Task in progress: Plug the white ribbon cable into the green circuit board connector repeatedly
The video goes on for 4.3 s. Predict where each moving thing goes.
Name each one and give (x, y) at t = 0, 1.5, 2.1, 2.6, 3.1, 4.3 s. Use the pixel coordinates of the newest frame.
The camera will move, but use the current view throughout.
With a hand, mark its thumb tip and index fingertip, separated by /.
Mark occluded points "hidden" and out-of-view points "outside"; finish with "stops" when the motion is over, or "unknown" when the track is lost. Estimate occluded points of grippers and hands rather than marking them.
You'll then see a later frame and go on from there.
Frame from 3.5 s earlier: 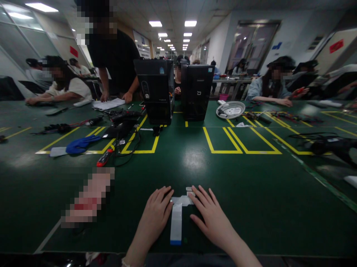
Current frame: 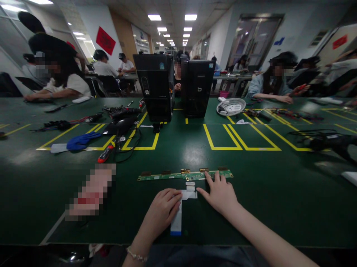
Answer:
white ribbon cable with blue tip: (179, 208) (190, 193) (186, 196) stops
long green circuit board: (186, 176) (177, 176) stops
left hand: (177, 202)/(184, 196) (188, 203)/(194, 193) (197, 205)/(199, 191) (199, 204)/(200, 190) stops
right hand: (198, 187)/(206, 172) (209, 192)/(202, 181) stops

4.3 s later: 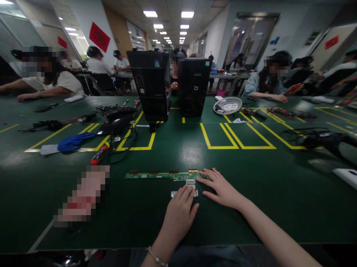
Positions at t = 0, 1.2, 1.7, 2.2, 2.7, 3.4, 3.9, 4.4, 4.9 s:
white ribbon cable with blue tip: (182, 197) (182, 196) (182, 197) (180, 203) (179, 204) (179, 204) (179, 204) (179, 204) (204, 197)
long green circuit board: (172, 176) (172, 175) (172, 176) (172, 176) (172, 176) (174, 177) (172, 177) (173, 177) (200, 172)
left hand: (195, 203)/(196, 190) (195, 202)/(196, 190) (192, 205)/(195, 190) (192, 204)/(196, 190) (190, 201)/(197, 190) (172, 191)/(181, 185) (153, 202)/(158, 192) stops

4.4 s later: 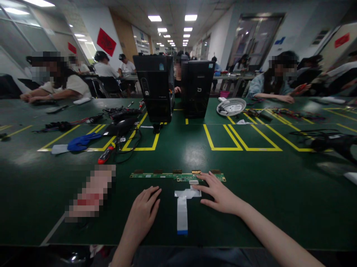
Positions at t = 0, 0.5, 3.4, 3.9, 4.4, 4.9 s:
white ribbon cable with blue tip: (182, 204) (207, 198) hidden (195, 194) (174, 201) (173, 201)
long green circuit board: (177, 177) (204, 173) (309, 170) stops
right hand: (202, 202)/(193, 187) (227, 202)/(219, 184) unknown

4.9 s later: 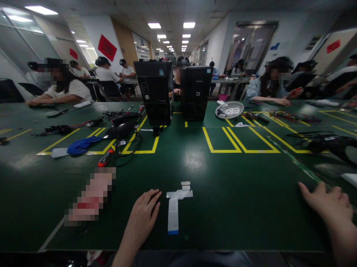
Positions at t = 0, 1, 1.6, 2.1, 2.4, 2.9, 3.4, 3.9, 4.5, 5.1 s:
white ribbon cable with blue tip: (173, 204) (173, 204) (173, 204) (173, 204) (173, 204) (173, 204) (173, 204) (175, 203) (180, 198) (183, 194)
long green circuit board: (306, 171) hidden hidden hidden (215, 166) (177, 169) (174, 169) (174, 168) (175, 173) (174, 174)
left hand: (157, 203)/(162, 192) (157, 203)/(162, 193) (158, 203)/(162, 193) (157, 203)/(162, 192) (157, 203)/(162, 193) (157, 203)/(162, 193) (157, 203)/(162, 193) (172, 201)/(177, 192) (191, 206)/(194, 193) (195, 203)/(196, 189)

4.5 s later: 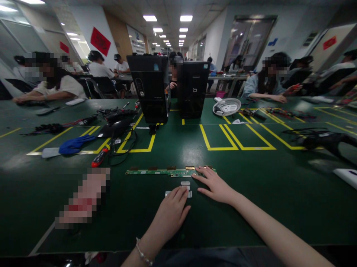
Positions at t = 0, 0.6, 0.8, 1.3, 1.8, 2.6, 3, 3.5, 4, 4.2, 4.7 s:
white ribbon cable with blue tip: (177, 197) (179, 193) (179, 193) (179, 193) (179, 193) (176, 200) (176, 200) (175, 200) (175, 199) (176, 199) (194, 199)
long green circuit board: (170, 172) (170, 174) (170, 174) (170, 174) (171, 173) hidden hidden (170, 173) (171, 174) (172, 174) (196, 174)
left hand: (187, 205)/(191, 192) (191, 202)/(192, 188) (191, 202)/(192, 188) (192, 201)/(192, 187) (191, 200)/(192, 186) (185, 196)/(192, 186) (186, 196)/(193, 186) (165, 194)/(169, 183) (158, 197)/(161, 188) stops

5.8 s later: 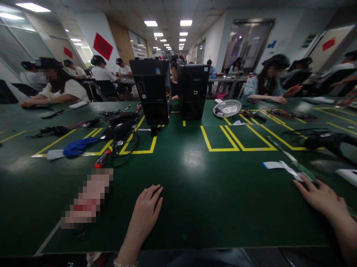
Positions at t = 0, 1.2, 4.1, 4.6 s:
white ribbon cable with blue tip: (281, 166) (286, 169) (168, 215) (168, 215)
right hand: (295, 179)/(303, 176) (302, 178)/(311, 176) unknown

